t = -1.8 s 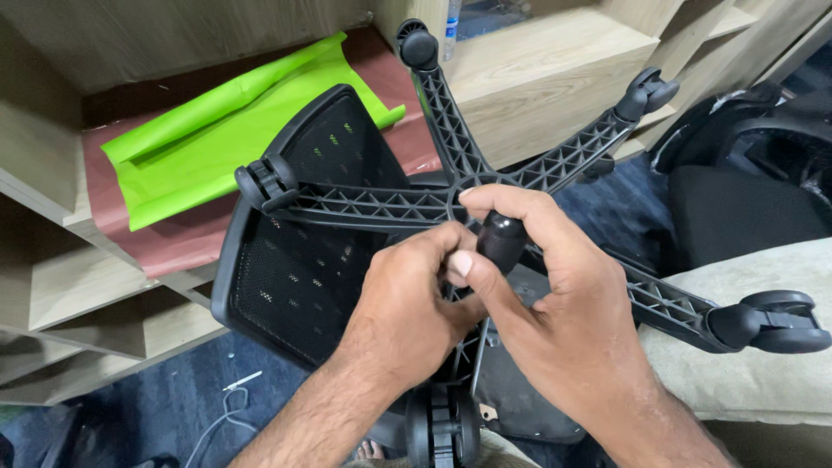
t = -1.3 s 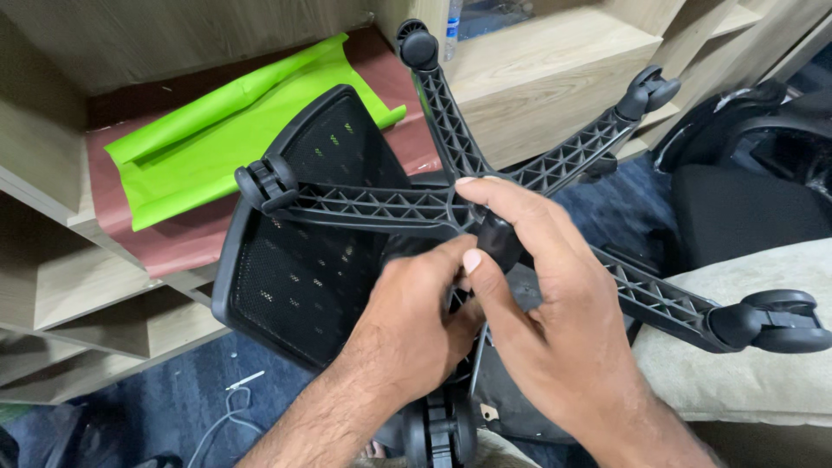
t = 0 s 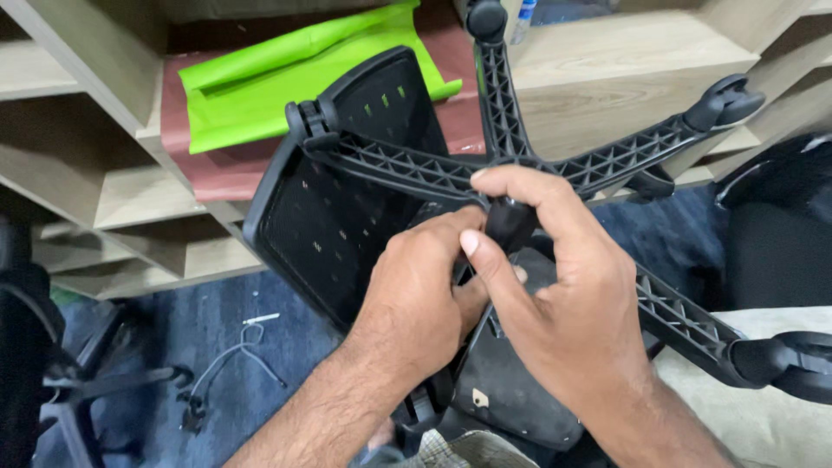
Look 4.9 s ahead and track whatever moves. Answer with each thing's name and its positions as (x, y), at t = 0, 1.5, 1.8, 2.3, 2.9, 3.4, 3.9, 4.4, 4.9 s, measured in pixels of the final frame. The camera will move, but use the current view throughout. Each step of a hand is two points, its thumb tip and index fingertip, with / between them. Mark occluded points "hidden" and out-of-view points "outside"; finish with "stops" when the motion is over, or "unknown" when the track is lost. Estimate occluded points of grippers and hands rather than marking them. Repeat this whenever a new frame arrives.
black-handled screwdriver: (507, 227) (481, 220) (473, 216) (476, 197) (465, 153) (452, 181) (455, 168) (461, 166) (471, 160)
left hand: (498, 271)/(483, 228) (459, 286)/(485, 236) (459, 278)/(481, 227) (467, 263)/(484, 225) (453, 226)/(459, 204) (446, 232)/(436, 215) (446, 237)/(436, 213) (443, 237)/(446, 217) (453, 227)/(456, 208)
right hand: (473, 239)/(490, 177) (444, 233)/(468, 148) (441, 230)/(471, 148) (441, 214)/(464, 128) (429, 183)/(460, 80) (416, 191)/(428, 112) (419, 176)/(423, 95) (422, 171)/(439, 101) (434, 171)/(455, 92)

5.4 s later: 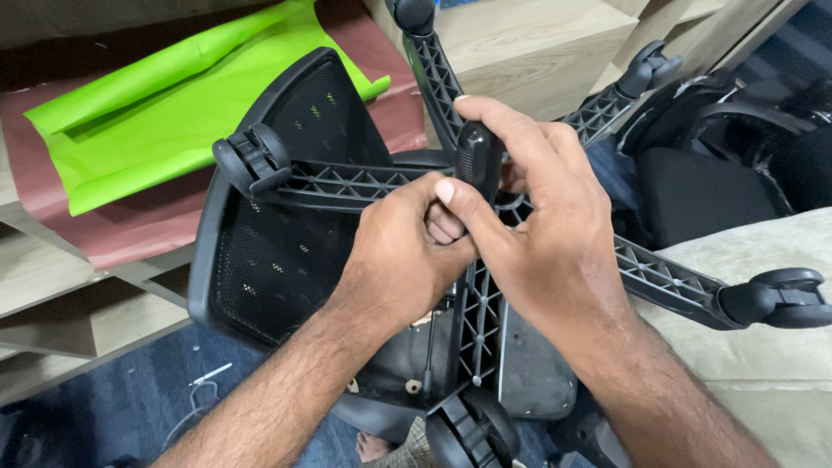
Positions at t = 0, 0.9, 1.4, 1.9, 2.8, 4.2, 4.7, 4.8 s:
black-handled screwdriver: (476, 169) (510, 142) (528, 181) (541, 179) (528, 183) (524, 194) (514, 193) (514, 189)
left hand: (470, 234)/(457, 215) (506, 225)/(490, 217) (530, 252)/(518, 233) (533, 249)/(522, 219) (522, 249)/(504, 223) (519, 247)/(499, 217) (501, 263)/(514, 231) (495, 258)/(511, 233)
right hand: (450, 187)/(469, 102) (494, 154)/(506, 44) (519, 199)/(527, 107) (521, 187)/(527, 116) (493, 187)/(502, 140) (502, 209)/(507, 137) (508, 208)/(508, 129) (507, 201)/(510, 122)

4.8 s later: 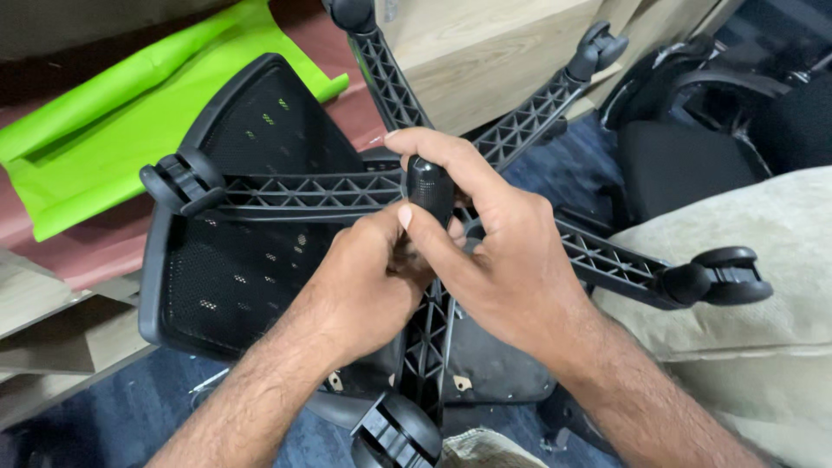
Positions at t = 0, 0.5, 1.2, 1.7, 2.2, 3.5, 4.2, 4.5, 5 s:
black-handled screwdriver: (429, 198) (440, 200) (442, 207) (447, 207) (446, 199) (458, 186) (443, 189) stops
left hand: (425, 264)/(442, 237) (438, 272)/(419, 251) (438, 265)/(412, 251) (434, 265)/(412, 248) (454, 255)/(444, 220) (447, 249)/(448, 200) (460, 254)/(450, 229) (446, 255)/(419, 234) (440, 261)/(418, 233)
right hand: (409, 215)/(400, 135) (422, 218)/(420, 146) (436, 236)/(432, 146) (441, 231)/(439, 146) (439, 224)/(429, 134) (452, 213)/(444, 102) (431, 206)/(420, 126) (430, 219)/(428, 139) (447, 222)/(428, 130)

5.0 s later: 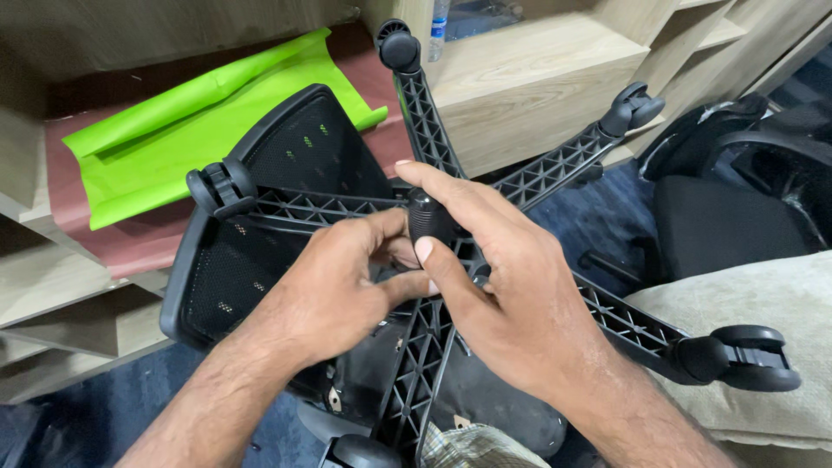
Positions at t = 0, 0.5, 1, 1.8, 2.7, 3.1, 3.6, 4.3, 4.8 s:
black-handled screwdriver: (430, 226) (428, 226) (429, 228) (400, 228) (402, 231) (411, 226) (407, 222) (416, 222) (418, 222)
left hand: (428, 290)/(412, 261) (433, 289)/(423, 267) (434, 297)/(441, 242) (421, 285)/(413, 242) (413, 283)/(396, 247) (413, 273)/(385, 268) (422, 277)/(415, 262) (424, 283)/(410, 248) (432, 288)/(421, 243)
right hand: (428, 253)/(412, 165) (431, 252)/(415, 158) (411, 262)/(424, 154) (396, 259)/(381, 173) (385, 258)/(372, 180) (393, 254)/(388, 171) (424, 246)/(383, 162) (424, 249)/(396, 176) (401, 257)/(398, 151)

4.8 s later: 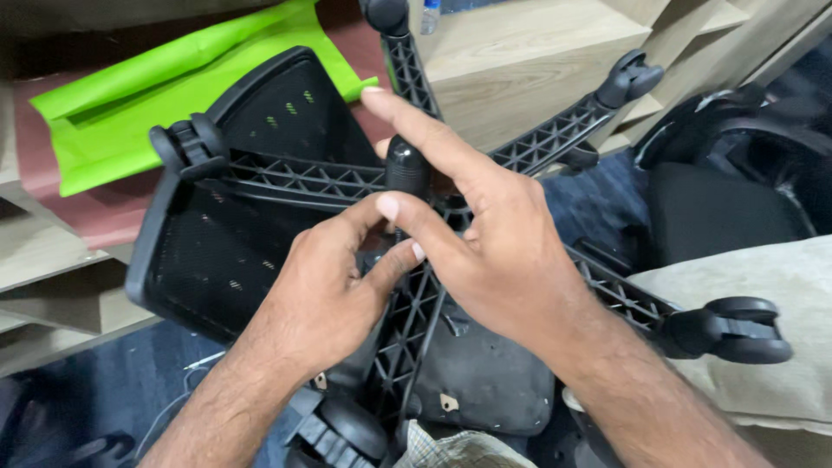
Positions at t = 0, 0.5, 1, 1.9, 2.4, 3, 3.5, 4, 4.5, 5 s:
black-handled screwdriver: (407, 179) (392, 189) (383, 184) (385, 182) (411, 157) (409, 180) (398, 172) (413, 164) (408, 165) (397, 175)
left hand: (420, 252)/(410, 208) (402, 266)/(376, 240) (397, 253)/(404, 198) (400, 256)/(400, 239) (409, 234)/(410, 211) (407, 248)/(401, 235) (420, 242)/(434, 195) (423, 243)/(417, 217) (423, 242)/(419, 209) (411, 252)/(406, 215)
right hand: (388, 208)/(387, 93) (346, 214)/(358, 115) (352, 227)/(376, 117) (377, 219)/(366, 99) (396, 188)/(399, 53) (405, 213)/(394, 101) (373, 199)/(365, 113) (385, 191)/(380, 108) (380, 189)/(384, 104) (374, 201)/(353, 120)

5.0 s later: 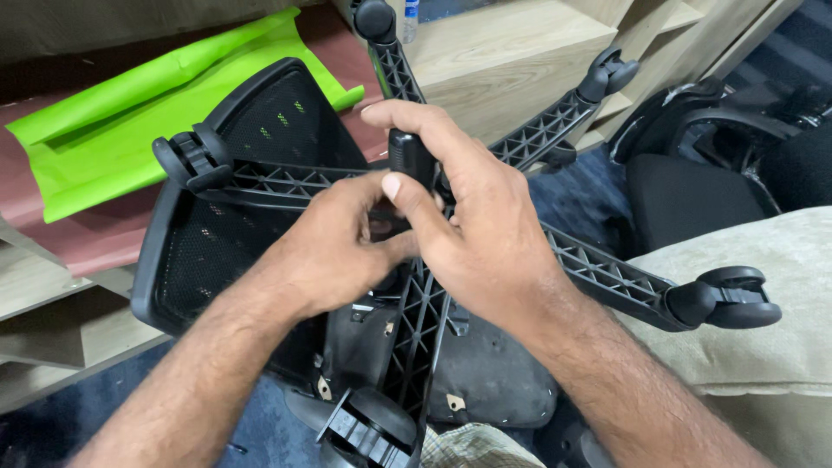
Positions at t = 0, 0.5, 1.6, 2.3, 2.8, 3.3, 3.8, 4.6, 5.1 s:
black-handled screwdriver: (411, 164) (416, 166) (419, 157) (423, 149) (440, 138) (422, 171) (427, 162) (427, 170) (442, 161)
left hand: (424, 240)/(415, 206) (427, 241)/(410, 210) (422, 236)/(404, 215) (429, 232)/(438, 188) (445, 224)/(454, 182) (430, 233)/(414, 198) (414, 231)/(417, 199) (444, 219)/(423, 183) (443, 216)/(431, 173)
right hand: (397, 184)/(378, 107) (388, 184)/(388, 117) (396, 191)/(398, 100) (414, 184)/(410, 76) (425, 166)/(429, 47) (409, 207)/(398, 118) (397, 193)/(393, 106) (414, 194)/(404, 120) (422, 185)/(424, 110)

